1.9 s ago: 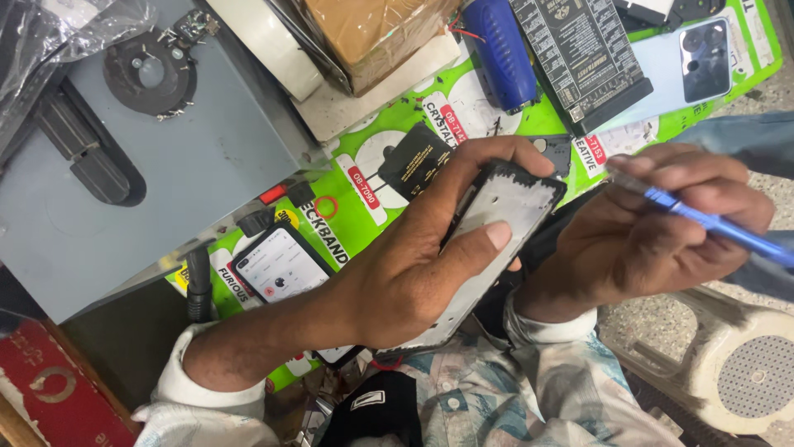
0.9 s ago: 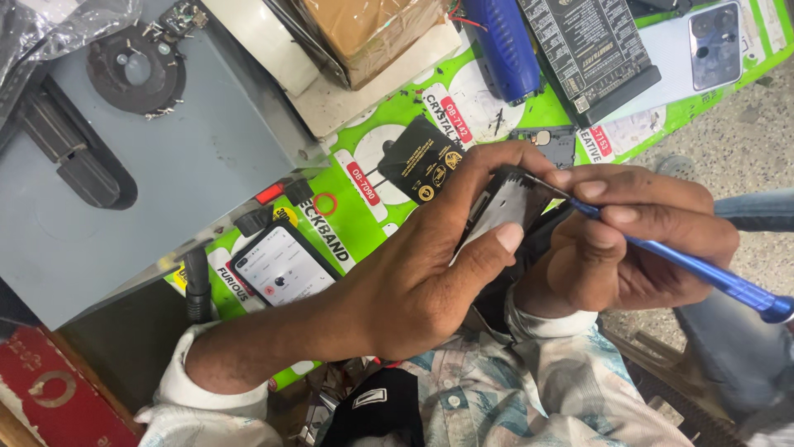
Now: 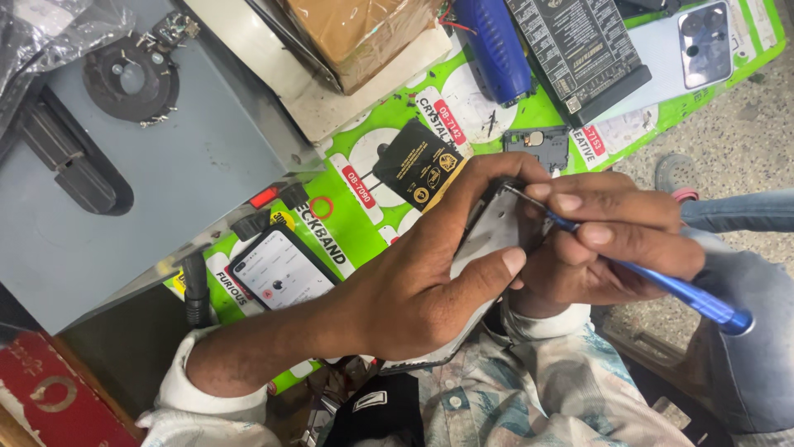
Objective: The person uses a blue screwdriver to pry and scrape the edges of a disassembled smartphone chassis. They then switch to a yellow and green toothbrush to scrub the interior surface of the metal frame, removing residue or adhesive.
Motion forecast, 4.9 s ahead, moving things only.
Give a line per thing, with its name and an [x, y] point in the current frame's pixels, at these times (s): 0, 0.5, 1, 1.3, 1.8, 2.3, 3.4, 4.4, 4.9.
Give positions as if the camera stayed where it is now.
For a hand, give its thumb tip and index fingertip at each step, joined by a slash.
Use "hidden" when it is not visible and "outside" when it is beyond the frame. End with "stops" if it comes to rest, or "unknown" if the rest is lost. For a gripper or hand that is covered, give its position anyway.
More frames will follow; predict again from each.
smartphone chassis with gray metal plate: [478, 263] [479, 261] [477, 265] [477, 268] [473, 269] [470, 270] [465, 276] [443, 278] [440, 260]
blue precision screwdriver: [625, 261] [621, 286] [642, 255] [629, 282] [626, 283] [619, 280] [620, 296] [618, 295] [608, 287]
left hand: [512, 261]/[528, 181] [510, 282]/[542, 171] [509, 288]/[530, 181] [505, 294]/[543, 184] [501, 297]/[545, 183] [493, 298]/[534, 189] [464, 301]/[539, 194] [437, 186]/[535, 199] [425, 165]/[530, 181]
right hand: [566, 235]/[608, 224] [560, 243]/[609, 240] [578, 235]/[616, 219] [556, 249]/[607, 245] [573, 265]/[614, 243] [568, 258]/[610, 240] [561, 269]/[598, 256] [555, 270]/[599, 253] [549, 258]/[595, 247]

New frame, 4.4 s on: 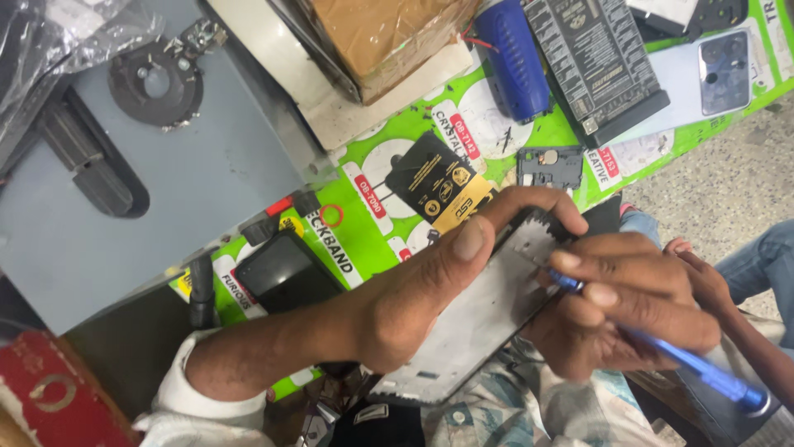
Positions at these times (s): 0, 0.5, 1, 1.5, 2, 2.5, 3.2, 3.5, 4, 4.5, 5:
smartphone chassis with gray metal plate: [473, 308] [471, 290] [459, 303] [449, 305] [439, 305] [440, 289] [434, 294] [444, 314] [438, 310] [448, 318] [437, 309]
blue precision screwdriver: [640, 333] [630, 324] [581, 351] [588, 338] [574, 353] [536, 374] [513, 351] [515, 345] [514, 341] [561, 342] [572, 368]
left hand: [477, 221]/[564, 233] [466, 199]/[561, 216] [442, 176]/[555, 219] [440, 172]/[538, 225] [430, 174]/[532, 219] [422, 162]/[525, 203] [411, 141]/[518, 196] [425, 138]/[519, 200] [412, 137]/[512, 200] [409, 131]/[519, 210] [396, 129]/[511, 211]
right hand: [577, 303]/[622, 289] [572, 291]/[618, 283] [516, 320]/[565, 313] [533, 314]/[569, 300] [510, 323]/[552, 311] [469, 351]/[511, 337] [458, 319]/[502, 325] [469, 316]/[510, 325] [467, 306]/[509, 315] [531, 312]/[583, 313] [535, 332]/[541, 327]

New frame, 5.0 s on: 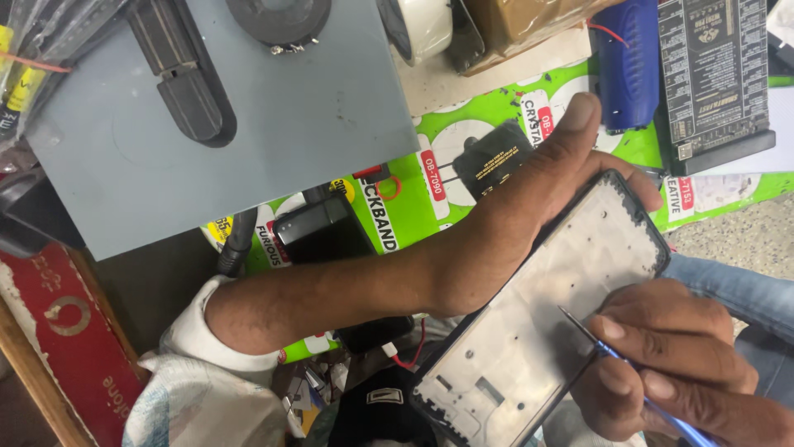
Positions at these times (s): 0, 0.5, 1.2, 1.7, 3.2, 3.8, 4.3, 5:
smartphone chassis with gray metal plate: [541, 313] [530, 303] [523, 295] [521, 310] [521, 290] [521, 296] [524, 292] [530, 289]
blue precision screwdriver: [651, 400] [597, 384] [576, 402] [610, 394] [581, 400] [571, 388] [586, 375] [611, 347]
left hand: [566, 101]/[643, 224] [569, 93]/[628, 210] [559, 104]/[612, 201] [563, 133]/[607, 230] [553, 127]/[601, 195] [590, 99]/[609, 216] [576, 106]/[614, 211] [615, 112]/[690, 225]
right hand: [610, 353]/[621, 351] [539, 353]/[607, 357] [508, 376]/[580, 382] [559, 354]/[626, 365] [526, 354]/[578, 367] [521, 368]/[572, 372] [542, 339]/[591, 351] [579, 294]/[617, 327]

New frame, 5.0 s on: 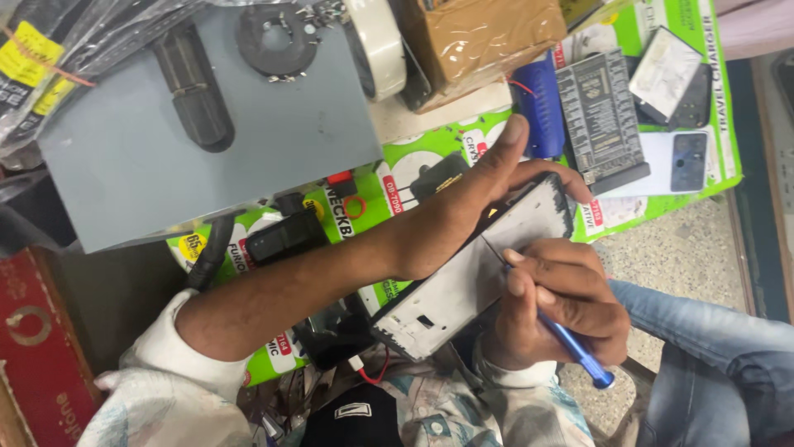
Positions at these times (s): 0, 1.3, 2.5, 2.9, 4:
smartphone chassis with gray metal plate: [475, 268] [488, 275] [492, 281] [483, 283] [501, 286]
blue precision screwdriver: [546, 313] [616, 294] [600, 299] [592, 293] [641, 311]
left hand: [512, 117]/[591, 208] [539, 243]/[609, 209] [553, 200]/[602, 213] [542, 199]/[597, 209] [543, 216]/[604, 197]
right hand: [515, 271]/[549, 297] [588, 256]/[635, 275] [572, 243]/[609, 279] [557, 241]/[595, 276] [597, 262]/[642, 285]

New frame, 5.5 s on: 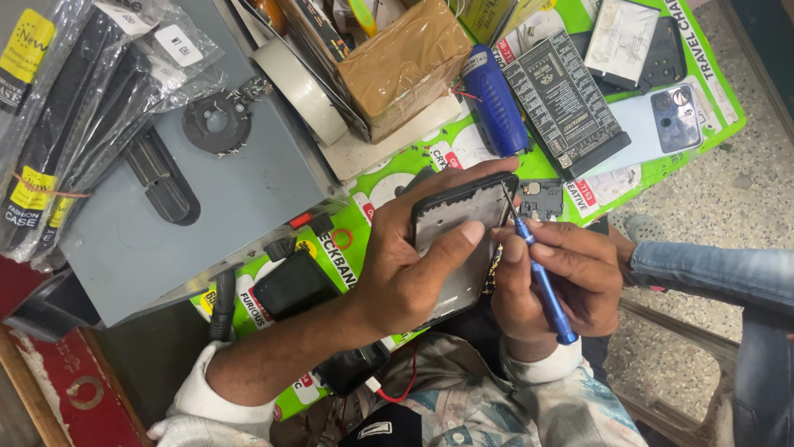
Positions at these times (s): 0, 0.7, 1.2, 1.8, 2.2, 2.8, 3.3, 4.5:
smartphone chassis with gray metal plate: [447, 255] [436, 221] [542, 174] [561, 182] [548, 185] [526, 183] [474, 260] [520, 225]
blue precision screwdriver: [537, 264] [524, 206] [628, 204] [651, 209] [640, 209] [623, 203] [539, 227] [504, 287]
left hand: [475, 229]/[496, 172] [448, 215]/[432, 130] [455, 288]/[431, 218] [441, 291]/[400, 219] [448, 292]/[402, 214] [468, 278]/[421, 197] [478, 250]/[484, 184] [479, 243]/[487, 201]
right hand: [517, 240]/[548, 246] [461, 242]/[515, 229] [561, 205]/[616, 207] [583, 212]/[634, 224] [568, 212]/[623, 224] [547, 210]/[601, 222] [487, 263]/[529, 254] [477, 275]/[513, 273]

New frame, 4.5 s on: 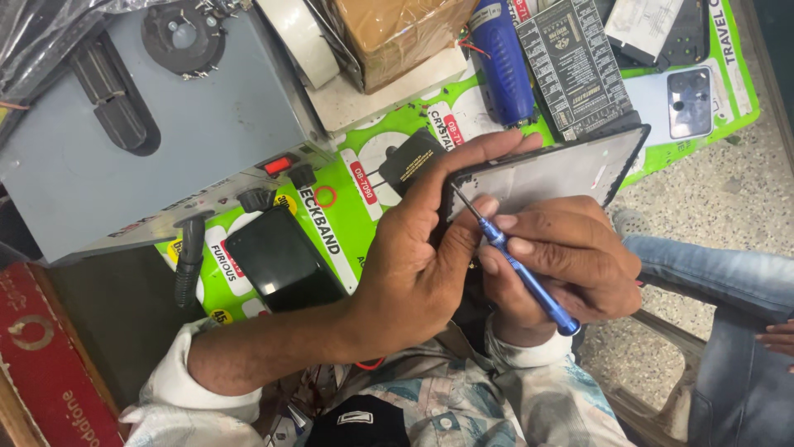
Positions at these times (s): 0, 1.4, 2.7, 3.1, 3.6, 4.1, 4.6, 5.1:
smartphone chassis with gray metal plate: [543, 184] [541, 180] [541, 184] [534, 177] [543, 175] [563, 181] [572, 183] [576, 175]
blue precision screwdriver: [512, 258] [506, 263] [525, 260] [531, 246] [565, 236] [648, 224] [661, 235] [593, 253]
left hand: [490, 203]/[506, 153] [486, 208]/[510, 153] [488, 211]/[500, 166] [473, 203]/[489, 149] [476, 202]/[490, 154] [482, 215]/[497, 165] [484, 210]/[495, 165] [485, 219]/[507, 168]
right hand: [483, 242]/[524, 243] [484, 247]/[514, 248] [503, 237]/[531, 247] [514, 217]/[537, 233] [561, 205]/[579, 223] [642, 205]/[649, 236] [666, 217]/[669, 249] [592, 235]/[603, 261]

